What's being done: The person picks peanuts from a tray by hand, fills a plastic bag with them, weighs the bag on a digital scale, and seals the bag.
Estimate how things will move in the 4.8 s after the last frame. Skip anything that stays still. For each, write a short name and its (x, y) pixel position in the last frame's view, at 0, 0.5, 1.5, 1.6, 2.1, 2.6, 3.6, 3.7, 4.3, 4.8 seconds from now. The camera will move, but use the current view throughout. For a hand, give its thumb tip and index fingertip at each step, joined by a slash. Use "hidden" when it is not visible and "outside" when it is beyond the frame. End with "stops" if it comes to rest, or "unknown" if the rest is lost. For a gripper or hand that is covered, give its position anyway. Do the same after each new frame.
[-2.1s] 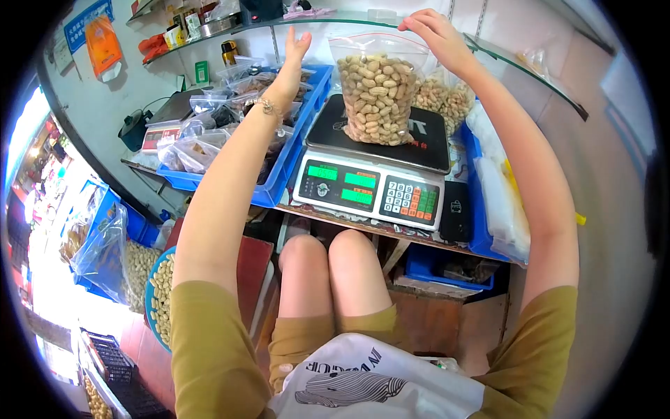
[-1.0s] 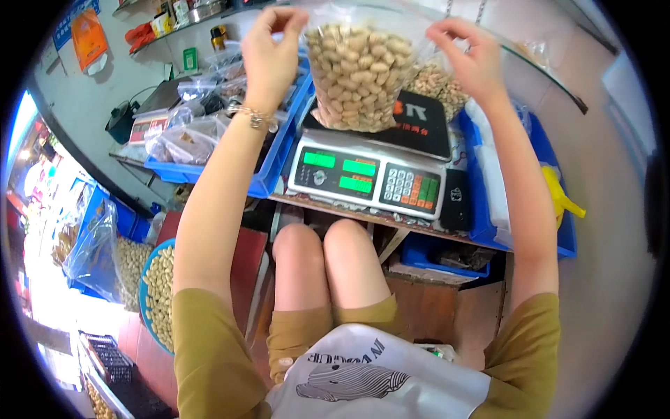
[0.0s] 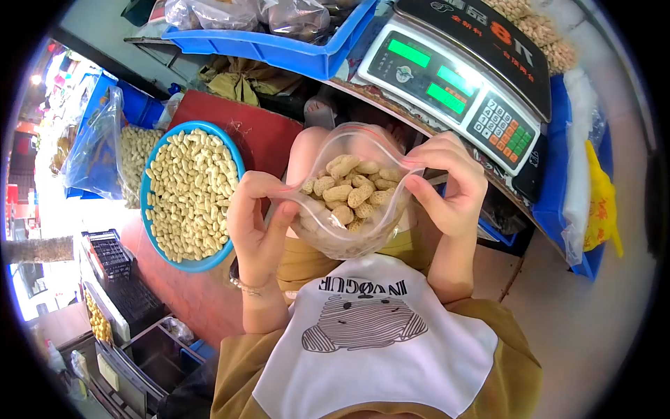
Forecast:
clear zip bag full of peanuts: (351, 197) (343, 209) (357, 225) (358, 227) (352, 198) (355, 203) (341, 199) (341, 193) (344, 189) (320, 231)
left hand: (294, 201)/(285, 192) (274, 206)/(269, 202) (305, 224)/(302, 215) (306, 228)/(303, 219) (296, 187)/(295, 178) (308, 208)/(309, 182) (322, 170)/(327, 155) (309, 163)/(310, 151) (250, 203)/(251, 183) (301, 203)/(301, 198)
right hand: (400, 180)/(411, 163) (403, 184)/(411, 172) (391, 212)/(406, 201) (394, 216)/(411, 205) (401, 178)/(416, 166) (390, 190)/(397, 181) (370, 164)/(368, 153) (381, 159)/(380, 147) (422, 160)/(438, 156) (320, 200)/(329, 187)

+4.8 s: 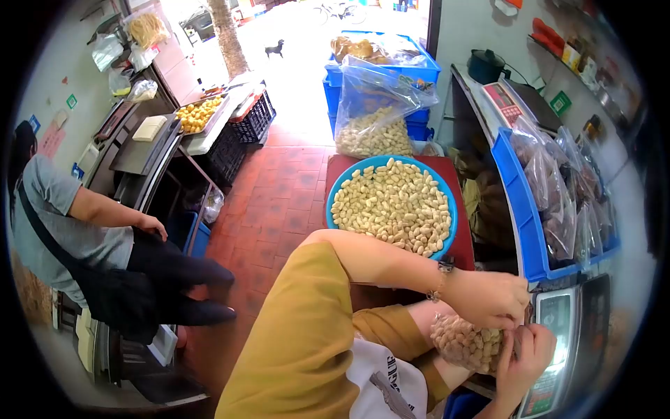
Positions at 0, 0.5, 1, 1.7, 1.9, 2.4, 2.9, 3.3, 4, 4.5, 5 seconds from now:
clear zip bag full of peanuts: (471, 341) (479, 337) (480, 337) (483, 343) (497, 342) (524, 379) (547, 372) (613, 329) (628, 292) (628, 293) (621, 293)
left hand: (507, 327)/(506, 324) (500, 311)/(504, 305) (498, 301)/(499, 294) (447, 363)/(489, 318) (465, 364)/(500, 316) (502, 379)/(519, 351) (525, 368)/(547, 342) (622, 318)/(618, 320) (608, 269)/(606, 273) (600, 323)/(606, 319) (604, 334)/(613, 324)
right hand: (512, 334)/(520, 333) (523, 338)/(528, 340) (527, 365)/(533, 361) (457, 361)/(476, 338) (468, 357)/(488, 332) outside/(546, 363) unknown

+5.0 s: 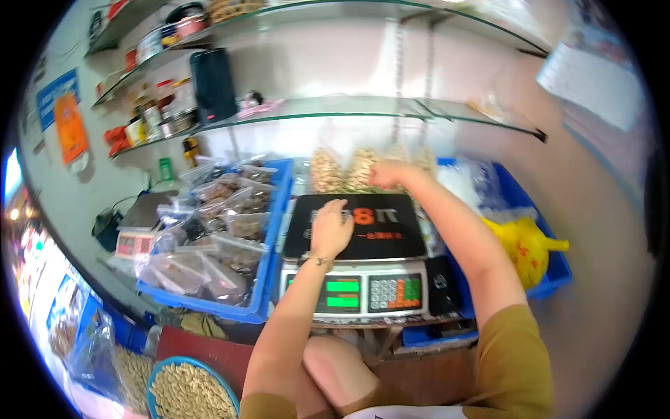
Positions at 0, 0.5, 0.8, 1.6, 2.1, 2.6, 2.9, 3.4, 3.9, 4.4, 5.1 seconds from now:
clear plastic zip bag: hidden hidden hidden hidden hidden hidden (511, 300) (540, 337) (367, 389) (265, 403) (232, 396)
left hand: (348, 216)/(343, 201) (511, 319)/(521, 289) (505, 308)/(509, 297) (496, 295)/(498, 293) (485, 316)/(497, 307) (481, 340)/(492, 332) (485, 332)/(492, 314) (491, 330)/(501, 305) (370, 385)/(376, 373) (262, 409)/(244, 399) (249, 415)/(244, 406)
right hand: (366, 182)/(376, 182) (523, 307)/(529, 304) (514, 312)/(520, 305) (497, 301)/(499, 295) (491, 294)/(495, 270) (497, 306)/(498, 302) (506, 310)/(508, 302) (568, 362)/(574, 360) (434, 374)/(454, 364) (317, 384)/(326, 380) outside/(279, 405)

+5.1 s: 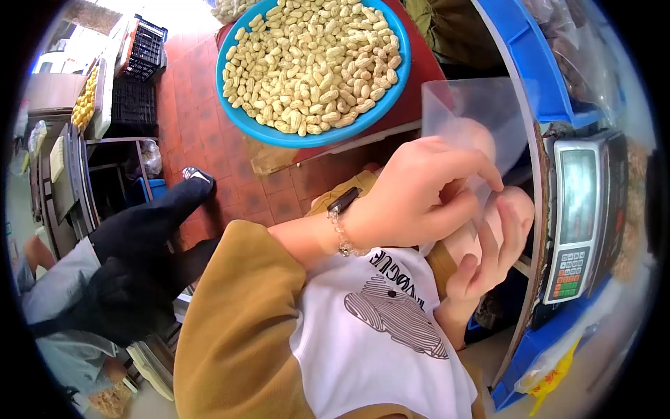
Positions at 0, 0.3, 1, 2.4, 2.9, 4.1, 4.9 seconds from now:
clear plastic zip bag: (473, 136) (445, 149) (424, 150) (415, 125) (429, 125) (460, 126) (469, 135)
left hand: (465, 190)/(494, 185) (489, 229)/(503, 222) (482, 211)/(472, 178) (416, 161)/(411, 156) (401, 93)/(392, 107) (450, 159)/(444, 164) (472, 221)/(473, 216)
right hand: (468, 247)/(486, 220) (465, 255)/(480, 247) (459, 218)/(462, 216) (436, 167)/(439, 156) (484, 133)/(474, 148) (488, 134)/(481, 118) (473, 190)/(491, 130)

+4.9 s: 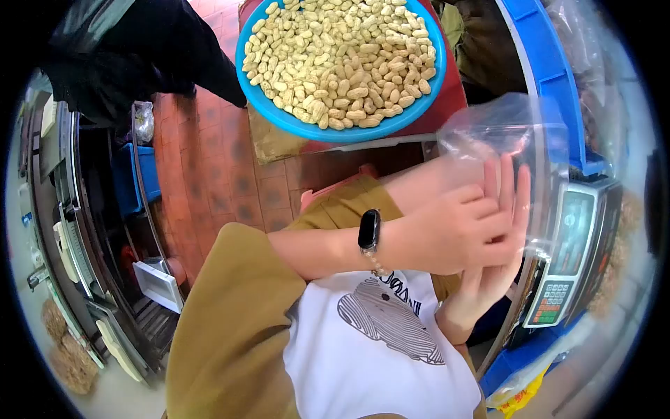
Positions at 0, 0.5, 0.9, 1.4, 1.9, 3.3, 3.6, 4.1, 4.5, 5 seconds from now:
clear plastic zip bag: (505, 168) (476, 147) (470, 124) (491, 104) (477, 98) (467, 104) (464, 102) (463, 102) (454, 99) (479, 90)
handful of peanuts: hidden hidden hidden hidden hidden hidden (341, 50) (315, 17) (418, 69) (441, 121)
left hand: (489, 247)/(493, 243) (438, 187)/(435, 187) (421, 108)/(412, 109) (385, 102)/(361, 44) (360, 27)/(354, 18) (361, 42)/(371, 21) (355, 60)/(359, 43) outside (385, 25)/(421, 14) (442, 93)/(453, 91)
right hand: (506, 222)/(524, 168) (468, 156)/(476, 112) (492, 138)/(508, 134) (516, 103)/(514, 103) (500, 95)/(500, 95) (488, 101)/(505, 91) (473, 94)/(488, 83) (485, 99)/(494, 92) (458, 110)/(464, 80) (487, 108)/(487, 101)

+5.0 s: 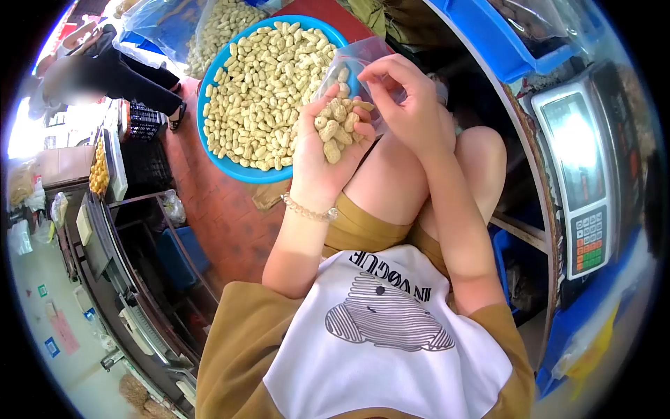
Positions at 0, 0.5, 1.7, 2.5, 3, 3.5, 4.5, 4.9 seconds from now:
clear plastic zip bag: (356, 71) (373, 72) (380, 104) (345, 90) (352, 92) stops
handful of peanuts: (339, 122) (343, 99) hidden hidden hidden hidden hidden hidden
handful of peanuts: hidden hidden hidden hidden hidden hidden (261, 92) (253, 108)
left hand: (322, 99)/(338, 88) (317, 83)/(341, 64) (367, 176)/(376, 160) (339, 148)/(340, 136) (286, 129)/(268, 109) (255, 107)/(244, 103) (254, 93)/(259, 85) (234, 102)/(240, 91)
right hand: (375, 81)/(368, 75) (369, 94)/(368, 83) (426, 54)/(420, 35) (368, 49)/(364, 38) (419, 39)/(406, 22) (247, 100)/(261, 84) (261, 92)/(269, 86) (263, 89)/(249, 89)

